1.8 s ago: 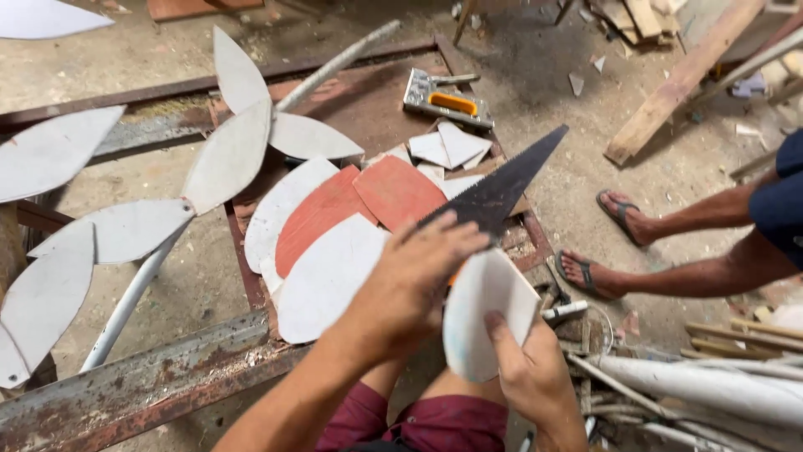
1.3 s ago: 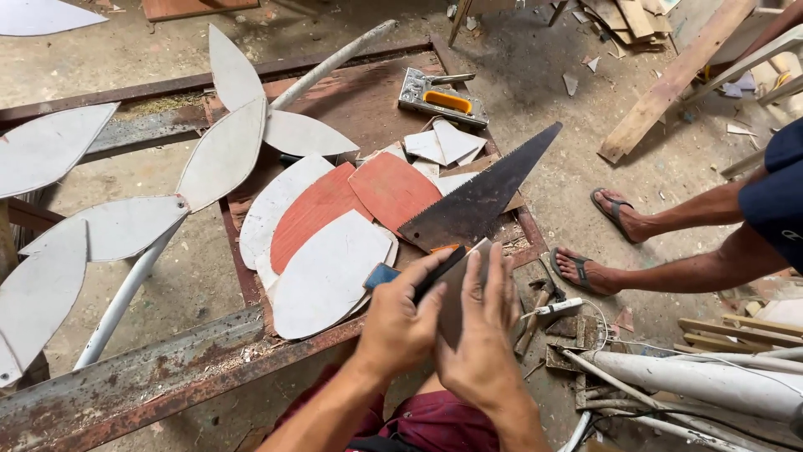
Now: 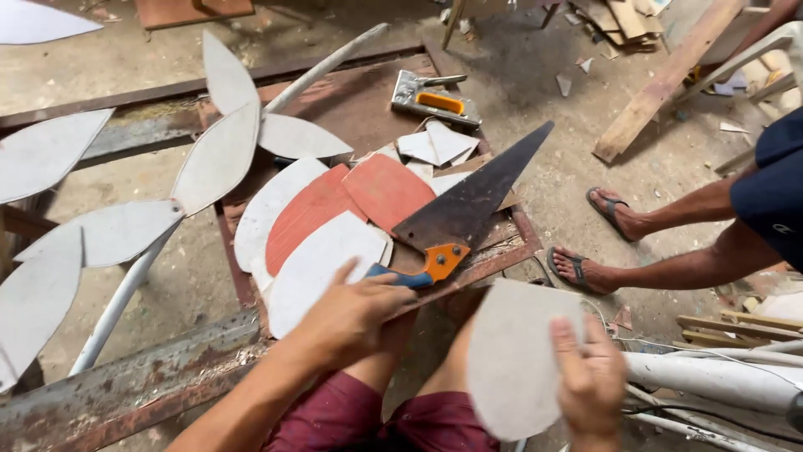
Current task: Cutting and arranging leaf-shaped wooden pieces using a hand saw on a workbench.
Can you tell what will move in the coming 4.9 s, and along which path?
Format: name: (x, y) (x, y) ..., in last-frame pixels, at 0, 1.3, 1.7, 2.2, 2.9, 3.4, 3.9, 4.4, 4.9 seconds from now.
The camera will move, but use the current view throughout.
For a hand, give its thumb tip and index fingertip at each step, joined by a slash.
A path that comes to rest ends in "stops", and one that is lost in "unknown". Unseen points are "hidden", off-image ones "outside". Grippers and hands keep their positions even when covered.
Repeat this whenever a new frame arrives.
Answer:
hand saw with orange and blue handle: (460, 210) (460, 210) (460, 210) (460, 210) (460, 206) (471, 203) (462, 164) (428, 112) (420, 107)
folded black sandpaper: hidden (501, 305) (435, 274) (382, 249) (391, 245) (396, 244) (406, 252) stops
pale grey leaf-shaped wooden piece: (521, 358) (489, 389) (479, 393) (496, 340) (482, 359) (470, 364) (456, 359) (460, 352) (461, 353)
left hand: (399, 324)/(415, 302) (442, 337)/(494, 311) (438, 329)/(502, 292) (374, 245)/(380, 225) (410, 303)/(419, 267) (419, 289)/(422, 276) (429, 283)/(433, 264) (428, 194)/(414, 185) (438, 180)/(447, 175)
right hand: (558, 321)/(553, 308) (503, 323)/(488, 326) (490, 331)/(471, 311) (531, 295)/(539, 271) (533, 305)/(524, 296) (516, 327)/(506, 318) (506, 319)/(494, 314) stops

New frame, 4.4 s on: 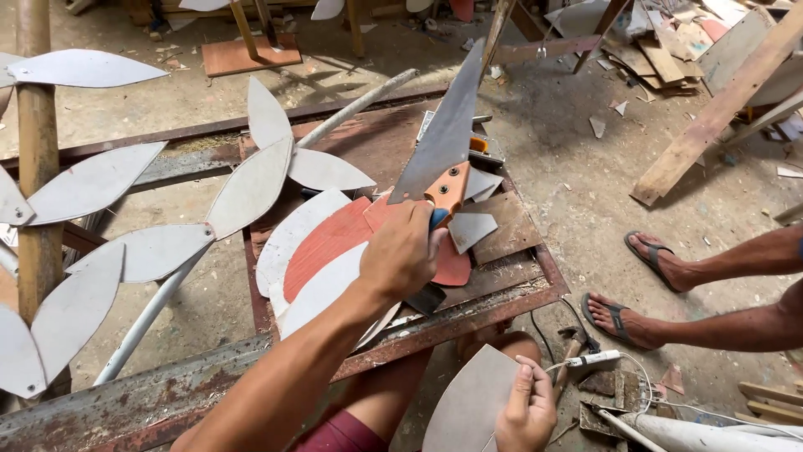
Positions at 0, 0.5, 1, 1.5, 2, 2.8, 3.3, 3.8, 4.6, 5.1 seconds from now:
folded black sandpaper: (427, 298) (427, 298) (427, 298) (434, 287) (440, 279) stops
pale grey leaf-shaped wooden piece: (473, 402) (474, 403) (472, 407) (382, 339) (317, 268) (349, 281) (361, 296) (311, 364) (355, 302) (382, 348)
white leaf-shaped wooden piece: (324, 289) (324, 289) (324, 289) (324, 289) (324, 289) (324, 289) (302, 367) (385, 345) (403, 326) (393, 287)
beige-grey leaf-shaped wooden piece: hidden hidden hidden hidden (391, 305) (391, 305) (417, 316) (434, 286) (467, 283) (448, 303)
left hand: (443, 232)/(429, 223) (455, 218)/(466, 214) (419, 221)/(418, 209) (360, 376)/(351, 329) (286, 283)/(273, 243) (352, 343)/(296, 264) (322, 324)/(324, 305) (288, 333)/(319, 305) (311, 285)/(309, 278) (352, 356)/(341, 344)
right hand: (528, 370)/(519, 361) (526, 370)/(516, 361) (523, 373)/(514, 365) (464, 307)/(473, 287) (470, 289)/(477, 284) (450, 304)/(483, 282) (397, 333)/(394, 307) (444, 327)/(444, 322) (468, 321)/(464, 308) (439, 345)/(444, 322)

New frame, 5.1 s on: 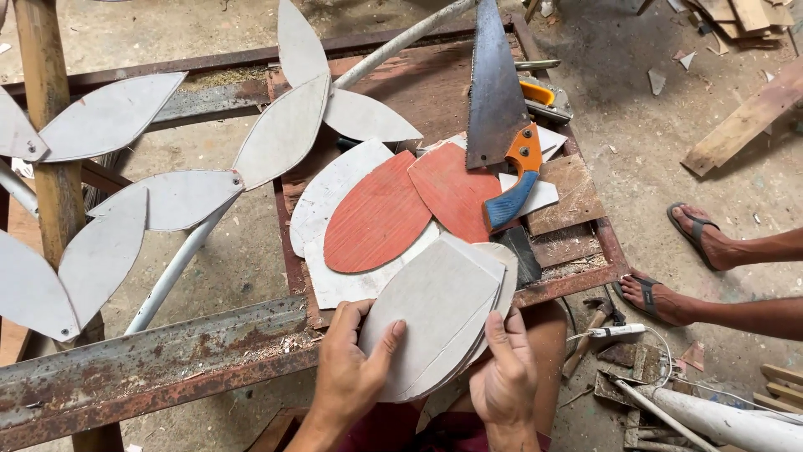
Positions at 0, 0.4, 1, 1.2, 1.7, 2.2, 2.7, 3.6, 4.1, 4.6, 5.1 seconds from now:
pale grey leaf-shaped wooden piece: (429, 316) (433, 317) (403, 275) (341, 244) (419, 324) (390, 333) (446, 230) hidden hidden hidden hidden
white leaf-shaped wooden piece: (487, 267) (497, 292) hidden hidden hidden hidden hidden hidden hidden hidden hidden
beige-grey leaf-shaped wooden piece: (504, 274) (509, 276) (522, 274) (569, 255) (466, 287) (436, 268) (464, 314) (514, 332) (495, 327) (507, 273) hidden
red leaf-shaped wooden piece: (378, 213) (378, 213) (378, 213) (378, 213) (378, 213) (378, 213) (378, 213) (378, 213) (405, 219) (471, 310) (488, 314)
left hand: (400, 325)/(385, 309) (388, 321)/(384, 308) (366, 294)/(360, 279) (320, 278)/(310, 267) (416, 312)/(389, 269) (392, 293)/(368, 247) (405, 327)/(407, 278) (411, 250)/(383, 212) (373, 222)/(334, 181) (410, 308)/(411, 287) (437, 323)/(428, 281)
right hand: (492, 318)/(495, 292) (499, 328)/(501, 294) (529, 300)/(530, 279) (564, 313)/(590, 281) (456, 331)/(491, 302) (505, 362)/(539, 349) (491, 317)/(486, 305) (544, 334)/(537, 328) (534, 331)/(528, 322) (502, 323)/(504, 294) (507, 329)/(519, 305)

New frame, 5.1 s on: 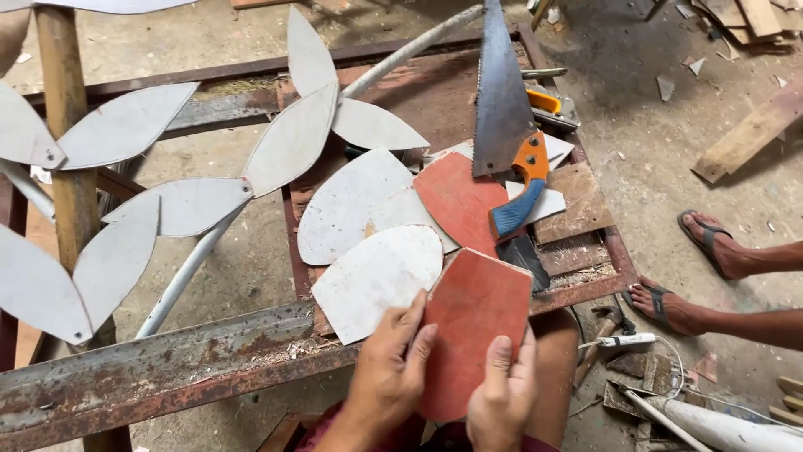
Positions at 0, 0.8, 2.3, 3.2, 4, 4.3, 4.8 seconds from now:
white leaf-shaped wooden piece: (374, 279) (420, 372) (511, 335) (493, 332) hidden hidden hidden
red leaf-shaped wooden piece: (459, 201) (459, 201) (459, 201) (404, 276) (473, 339) (499, 347) (496, 349)
off-white leaf-shaped wooden piece: (408, 213) (408, 213) (408, 213) (408, 213) (408, 213) (408, 213) (457, 211)
left hand: (432, 333)/(424, 291) (378, 337)/(441, 332) (425, 229)/(416, 202) (353, 217)/(356, 197) (457, 333)/(437, 269) (427, 256)/(419, 243) (446, 246)/(403, 175)
right hand: (504, 340)/(516, 315) (509, 328)/(508, 298) (545, 346)/(566, 324) (526, 335)/(526, 312) (509, 345)/(523, 312) (531, 347)/(536, 321) (532, 348)/(540, 332)

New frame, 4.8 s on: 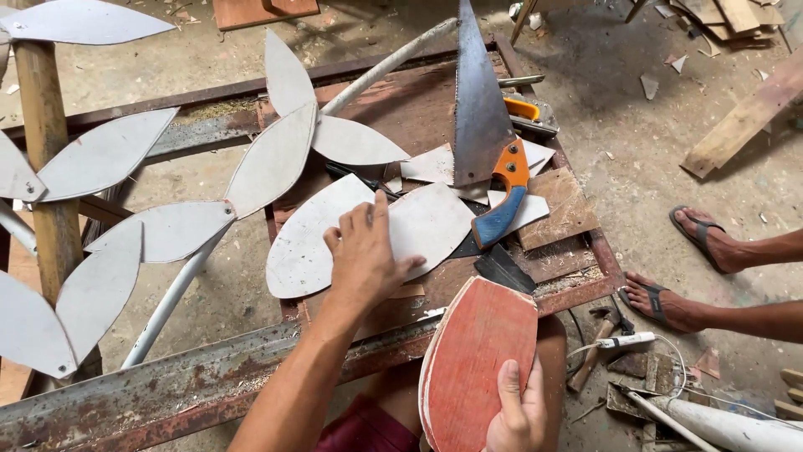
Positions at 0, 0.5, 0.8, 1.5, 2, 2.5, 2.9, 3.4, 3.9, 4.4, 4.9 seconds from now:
off-white leaf-shaped wooden piece: (420, 230) (397, 286) (447, 336) (486, 349) (487, 344) (516, 315) hidden hidden hidden hidden hidden
speckled white leaf-shaped wooden piece: (311, 236) (311, 236) (311, 236) (311, 236) (337, 227) (445, 328) (457, 339) (437, 303) (450, 315) (434, 308) (316, 312)
left hand: (427, 259)/(381, 190) (356, 281)/(333, 242) (417, 326)/(400, 286) (439, 363)/(429, 301) (348, 256)/(295, 202) (414, 324)/(403, 294) (425, 358)/(400, 291) (400, 315)/(395, 258) (415, 321)/(409, 279) (395, 327)/(377, 284) (317, 333)/(301, 300)
right hand: (515, 360)/(525, 343) (512, 354)/(525, 326) (505, 349)/(501, 310) (494, 356)/(534, 305) (504, 355)/(517, 323) (503, 347)/(509, 315) (498, 364)/(517, 321) (476, 307)/(486, 263) (506, 280)/(488, 292) (573, 318)/(562, 258) (492, 202)/(536, 196)

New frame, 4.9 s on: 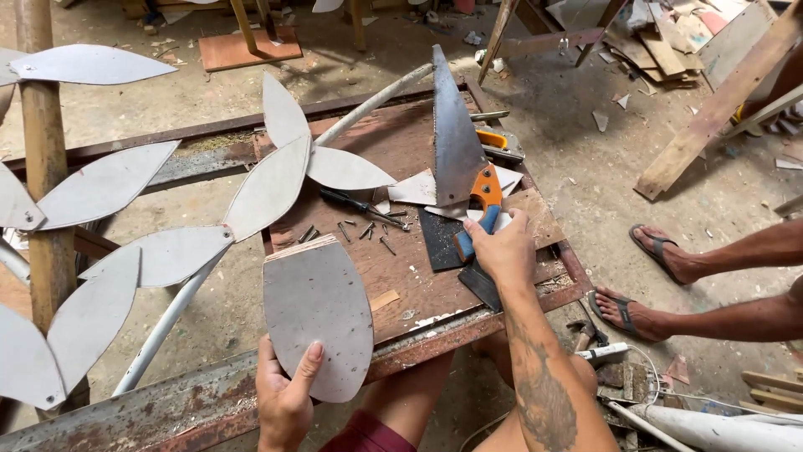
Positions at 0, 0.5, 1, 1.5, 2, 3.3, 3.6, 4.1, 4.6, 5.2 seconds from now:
hand saw with orange and blue handle: (460, 154) (455, 155) (444, 158) (422, 156) (411, 150) (402, 150) stops
bunch of white wood offcuts: (508, 180) (508, 180) (508, 180) (508, 180) (508, 180) (477, 180) (473, 182) (486, 148) (459, 204) (486, 182)
left hand: (315, 345)/(297, 317) (314, 347)/(298, 321) (316, 347)/(299, 325) (315, 346)/(300, 329) (315, 347)/(293, 330) stops
right hand: (469, 221)/(507, 215) (485, 209)/(491, 211) (447, 206)/(488, 187) (442, 206)/(449, 207) (418, 202)/(421, 190) (465, 187)/(491, 159) (458, 195)/(483, 170) (474, 155)/(487, 134) (451, 218)/(437, 171) (476, 187)/(475, 175)

